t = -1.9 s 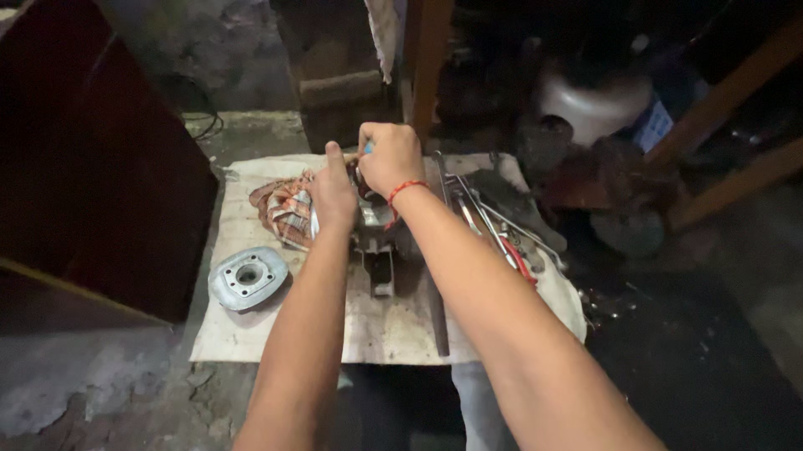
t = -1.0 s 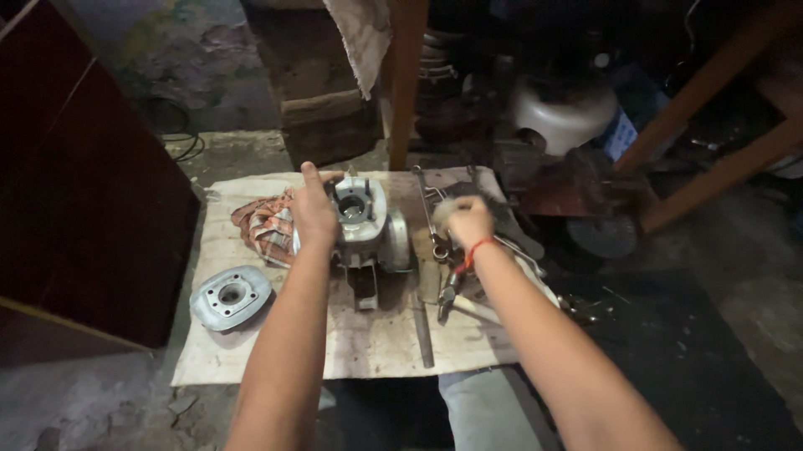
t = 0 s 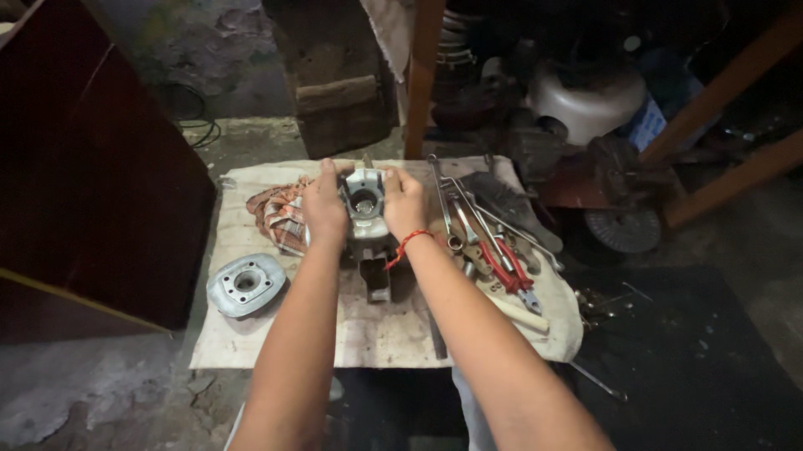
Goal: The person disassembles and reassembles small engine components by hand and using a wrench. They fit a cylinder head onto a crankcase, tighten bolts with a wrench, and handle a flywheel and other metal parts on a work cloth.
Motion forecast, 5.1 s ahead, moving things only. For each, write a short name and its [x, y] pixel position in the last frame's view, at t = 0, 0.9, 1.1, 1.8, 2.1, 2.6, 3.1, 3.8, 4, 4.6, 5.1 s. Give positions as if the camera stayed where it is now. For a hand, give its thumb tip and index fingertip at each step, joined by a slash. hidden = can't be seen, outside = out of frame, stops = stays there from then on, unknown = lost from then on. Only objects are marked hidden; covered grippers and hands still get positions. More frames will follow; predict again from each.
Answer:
small engine assembly with cylinder and flywheel: [365, 213] [367, 223] [368, 222] [370, 234] [368, 245] [370, 254] [375, 262] [372, 263] [368, 267] [382, 272] [379, 269]
left hand: [327, 161]/[350, 169] [333, 172]/[345, 175] [335, 176]/[343, 176] [338, 198]/[348, 191] [336, 202]/[345, 199] [390, 195]/[366, 187] [386, 203]/[367, 211] [397, 206]/[385, 209] [385, 262]/[400, 208] [381, 312]/[389, 218] [381, 323]/[391, 230]
right hand: [389, 171]/[380, 173] [388, 181]/[379, 180] [390, 182]/[381, 184] [392, 198]/[385, 191] [391, 210]/[385, 201] [394, 224]/[394, 206] [423, 227]/[420, 209] [415, 231]/[417, 209] [407, 269]/[414, 212] [416, 294]/[406, 215] [421, 270]/[417, 213]

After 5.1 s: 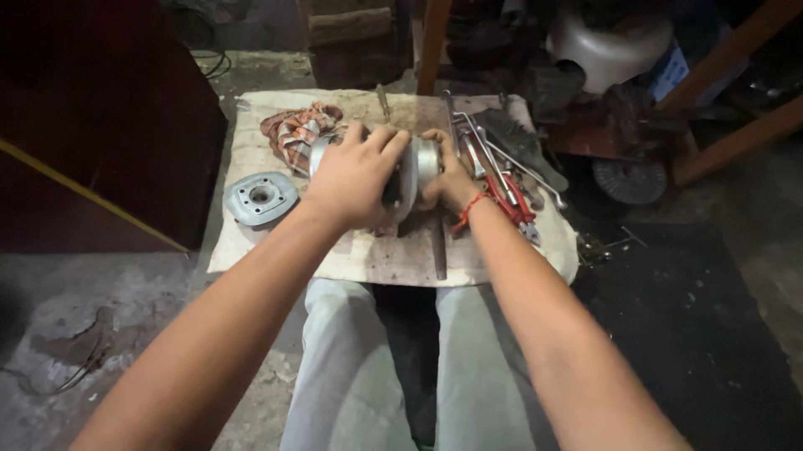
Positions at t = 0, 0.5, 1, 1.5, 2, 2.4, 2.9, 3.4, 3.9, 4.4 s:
small engine assembly with cylinder and flywheel: [386, 179] [389, 177] [390, 177] [381, 180] [371, 185] [373, 184] [385, 186] [387, 179] [382, 177] [377, 173]
left hand: [386, 222]/[402, 131] [386, 215]/[399, 132] [395, 207]/[402, 132] [388, 179]/[389, 133] [323, 137]/[319, 142] [320, 144]/[336, 148] [448, 160]/[409, 146] [434, 163]/[411, 155] [428, 157]/[405, 156] [424, 156]/[402, 154]
right hand: [425, 190]/[425, 134] [424, 186]/[420, 135] [421, 187]/[420, 135] [423, 191]/[423, 141] [423, 204]/[424, 147] [425, 203]/[428, 145] [422, 199]/[426, 146] [488, 167]/[490, 141] [543, 199]/[545, 182] [547, 203]/[549, 194]

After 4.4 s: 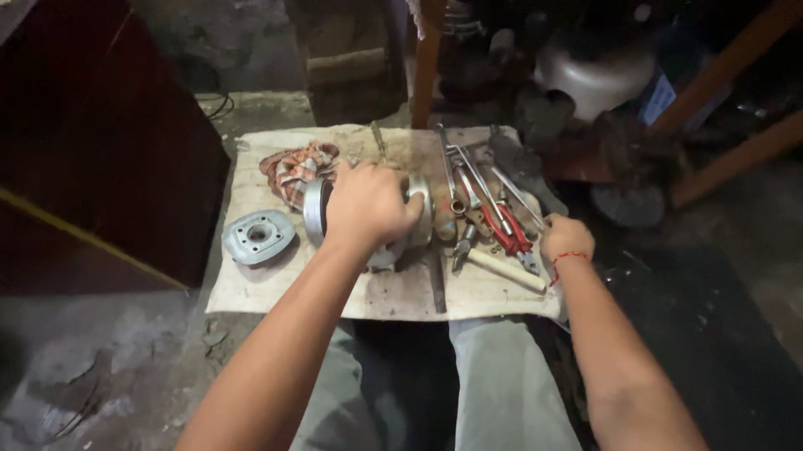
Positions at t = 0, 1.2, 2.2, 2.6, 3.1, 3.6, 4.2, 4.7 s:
small engine assembly with cylinder and flywheel: [374, 218] [361, 228] [411, 223] [417, 221] [398, 212] [384, 218] [388, 220] [374, 201]
long offset ring wrench: [521, 200] [312, 117] [544, 143] [431, 110] [320, 179] [316, 184] [331, 171] [330, 168]
left hand: [419, 200]/[398, 198] [376, 154]/[374, 124] [488, 210]/[483, 205] [420, 168]/[413, 151] [321, 205]/[327, 196] [345, 231]/[322, 200] [357, 209]/[336, 186] [347, 190]/[333, 181]
right hand: [545, 233]/[547, 225] [390, 168]/[382, 155] [465, 201]/[451, 192] [446, 179]/[439, 176] [423, 175]/[425, 168] [378, 153]/[376, 152] [362, 194]/[391, 171] [340, 158]/[380, 153]

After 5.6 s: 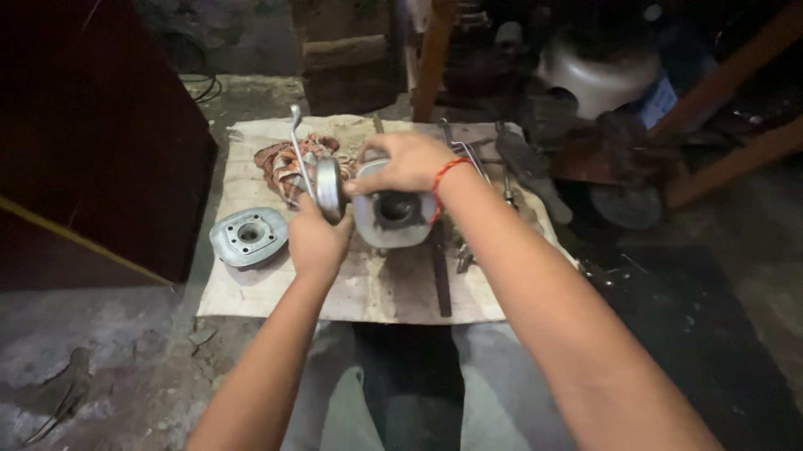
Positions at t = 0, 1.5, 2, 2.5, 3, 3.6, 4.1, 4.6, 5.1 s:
small engine assembly with cylinder and flywheel: [389, 204] [393, 196] [412, 188] [430, 190] [411, 185] [399, 188] [403, 188] [408, 188] [415, 187]
long offset ring wrench: [304, 169] [299, 219] [303, 219] [315, 217] [311, 228] [315, 248] [312, 251] [316, 254] [321, 253]
left hand: [351, 210]/[319, 208] [291, 252]/[294, 222] [314, 235]/[309, 198] [332, 233]/[326, 200] [326, 243]/[328, 205] [346, 241]/[323, 233] [334, 245]/[321, 241] [332, 248]/[320, 238] [337, 245]/[327, 235]
right hand: [354, 196]/[365, 163] [363, 171]/[375, 147] [388, 160]/[398, 142] [413, 163]/[418, 145] [390, 162]/[399, 141] [372, 172]/[377, 145] [376, 170]/[383, 142] [382, 167]/[388, 139] [395, 164]/[398, 145]

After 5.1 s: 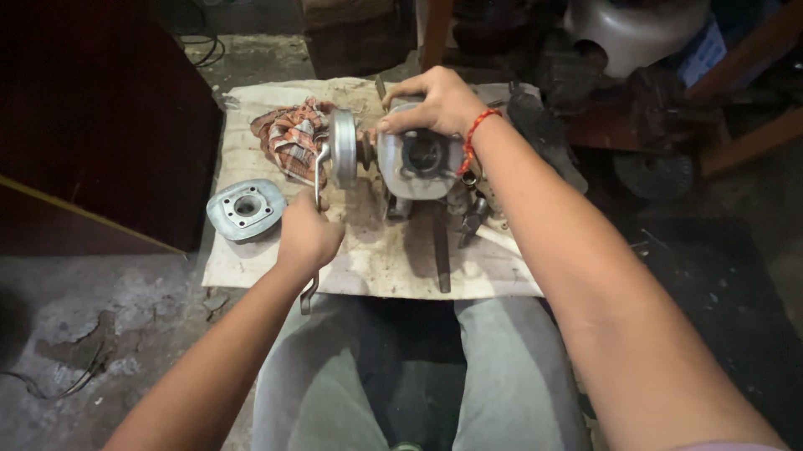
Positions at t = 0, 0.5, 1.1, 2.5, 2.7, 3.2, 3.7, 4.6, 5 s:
long offset ring wrench: [315, 225] [315, 222] [315, 209] [280, 219] [269, 206] [266, 174] [276, 173] [306, 213] [301, 211]
left hand: [332, 218]/[321, 207] [330, 221]/[321, 207] [327, 220]/[319, 207] [304, 196]/[303, 201] [297, 190]/[292, 195] [295, 172]/[285, 188] [305, 171]/[293, 180] [338, 208]/[320, 212] [329, 212]/[305, 204]
right hand: [388, 130]/[394, 108] [391, 129]/[392, 109] [392, 124]/[394, 106] [374, 132]/[381, 99] [370, 131]/[377, 93] [371, 125]/[379, 95] [386, 111]/[389, 98] [380, 122]/[385, 101] [379, 121]/[386, 92]

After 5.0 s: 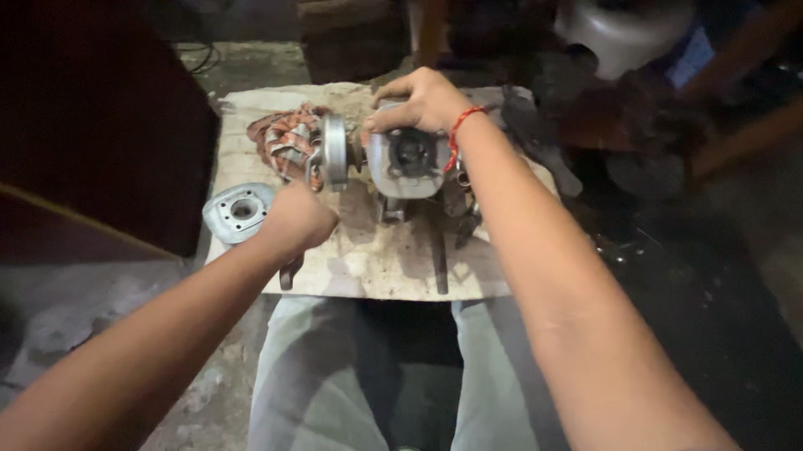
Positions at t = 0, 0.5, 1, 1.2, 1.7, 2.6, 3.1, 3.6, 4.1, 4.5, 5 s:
small engine assembly with cylinder and flywheel: [403, 154] [403, 153] [389, 153] [378, 153] [399, 153] [414, 155] [408, 153] [400, 153] [410, 155] [410, 159] [399, 164]
long offset ring wrench: [300, 217] [307, 221] [307, 221] [309, 225] [309, 219] [282, 218] [272, 200] [295, 205] [306, 203] [308, 215] [304, 234]
left hand: [327, 217]/[304, 211] [331, 223]/[309, 201] [331, 232]/[309, 222] [333, 235]/[313, 227] [332, 225]/[312, 219] [297, 205]/[298, 215] [302, 188]/[294, 202] [312, 194]/[303, 207] [333, 210]/[313, 215] [332, 218]/[312, 219] [326, 238]/[307, 223]
right hand: [374, 128]/[381, 99] [380, 126]/[380, 113] [361, 134]/[366, 109] [346, 135]/[355, 110] [370, 130]/[371, 106] [388, 128]/[390, 107] [383, 127]/[386, 109] [371, 130]/[379, 105] [383, 126]/[385, 110] [383, 134]/[387, 113] [370, 142]/[372, 113]

